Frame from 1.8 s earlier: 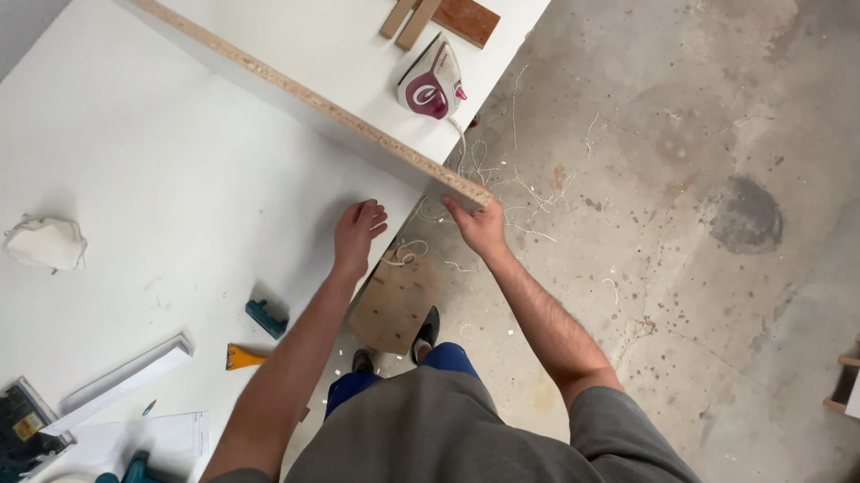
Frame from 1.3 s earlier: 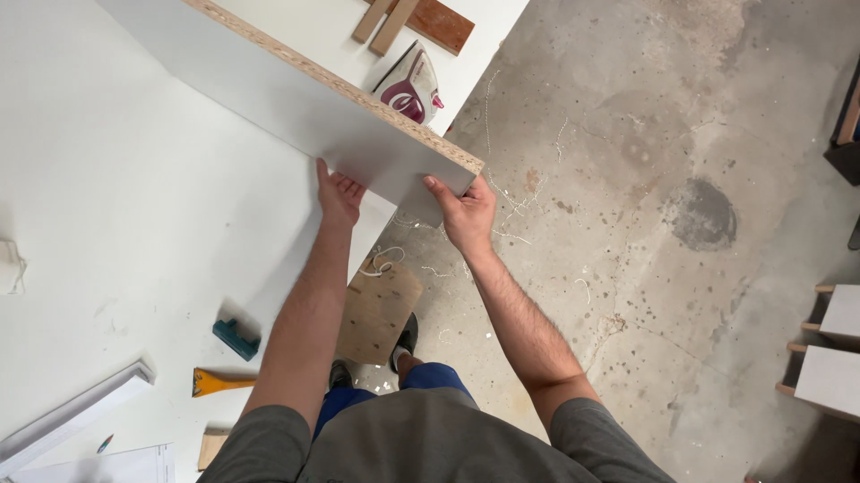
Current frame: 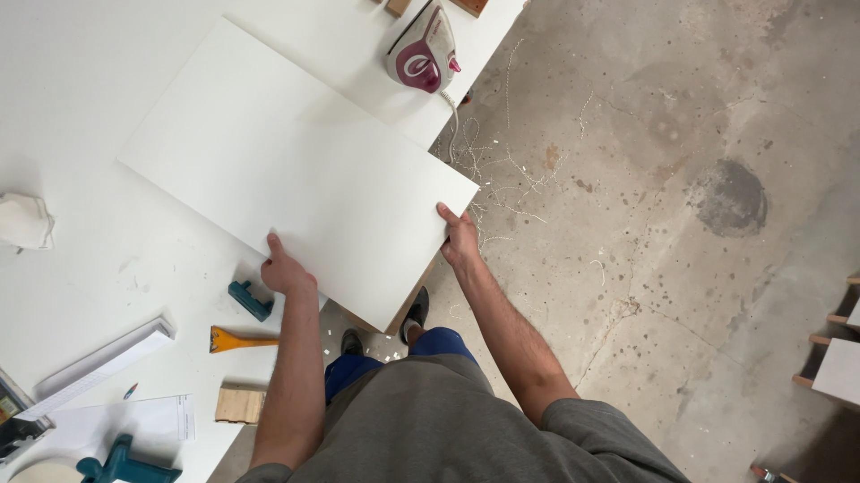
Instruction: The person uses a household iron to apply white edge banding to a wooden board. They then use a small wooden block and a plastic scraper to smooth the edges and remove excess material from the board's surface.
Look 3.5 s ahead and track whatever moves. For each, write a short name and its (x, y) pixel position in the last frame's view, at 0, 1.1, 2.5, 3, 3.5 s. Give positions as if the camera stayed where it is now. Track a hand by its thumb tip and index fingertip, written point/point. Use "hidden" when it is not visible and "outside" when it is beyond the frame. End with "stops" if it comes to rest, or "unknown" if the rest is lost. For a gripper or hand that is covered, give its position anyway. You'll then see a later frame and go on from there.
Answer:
small teal edge trimmer: (250, 299) (250, 299) (393, 320) (452, 223) (518, 182)
left hand: (274, 227)/(285, 246) (292, 349)/(287, 352) (385, 213)/(374, 178) (382, 217)/(379, 185) (377, 216)/(377, 187)
right hand: (438, 204)/(445, 199) (305, 278)/(312, 263) (397, 312)/(405, 301) (456, 212)/(467, 204) (526, 169)/(532, 170)

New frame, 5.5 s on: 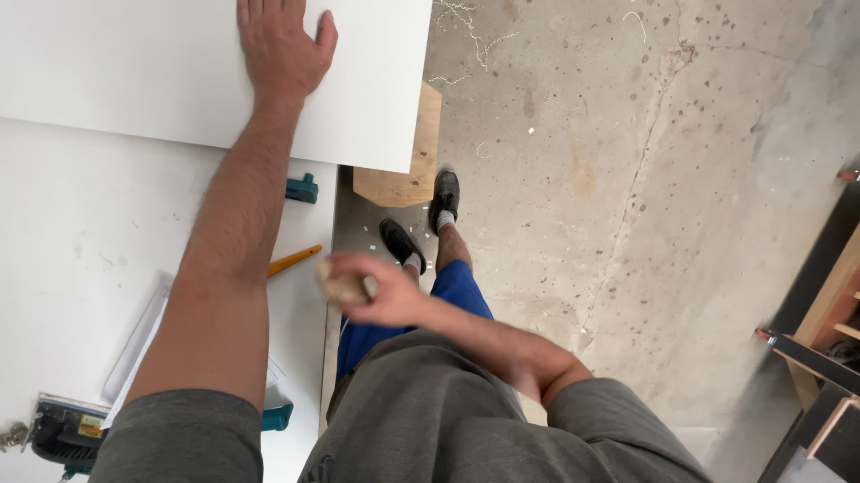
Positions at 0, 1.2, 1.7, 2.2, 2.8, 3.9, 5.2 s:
small wooden sanding block: (344, 283) (418, 142) (427, 45) (417, 110) (422, 73) outside outside
right hand: (343, 310)/(332, 272) (408, 161)/(409, 147) (418, 69)/(416, 48) (403, 126)/(404, 114) (414, 99)/(411, 87) outside (425, 23)/(428, 2)

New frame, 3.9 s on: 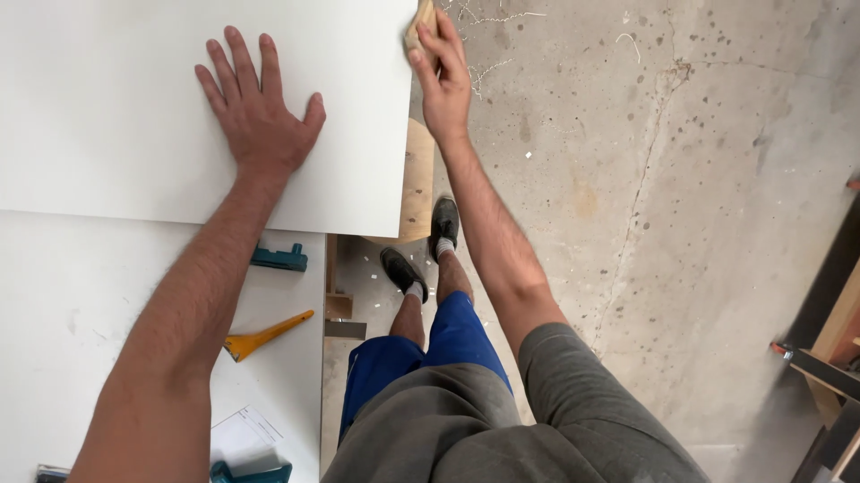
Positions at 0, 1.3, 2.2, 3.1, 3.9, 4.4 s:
small wooden sanding block: (421, 27) (413, 76) outside (398, 136) (328, 312) (295, 392)
left hand: (315, 95)/(264, 35) (319, 101)/(265, 34) (326, 110)/(274, 40) (319, 100)/(273, 41) (313, 95)/(271, 63) unknown
right hand: (414, 53)/(418, 30) (406, 100)/(408, 80) outside (389, 150)/(391, 133) (287, 397)/(274, 400) (287, 343)/(264, 338)

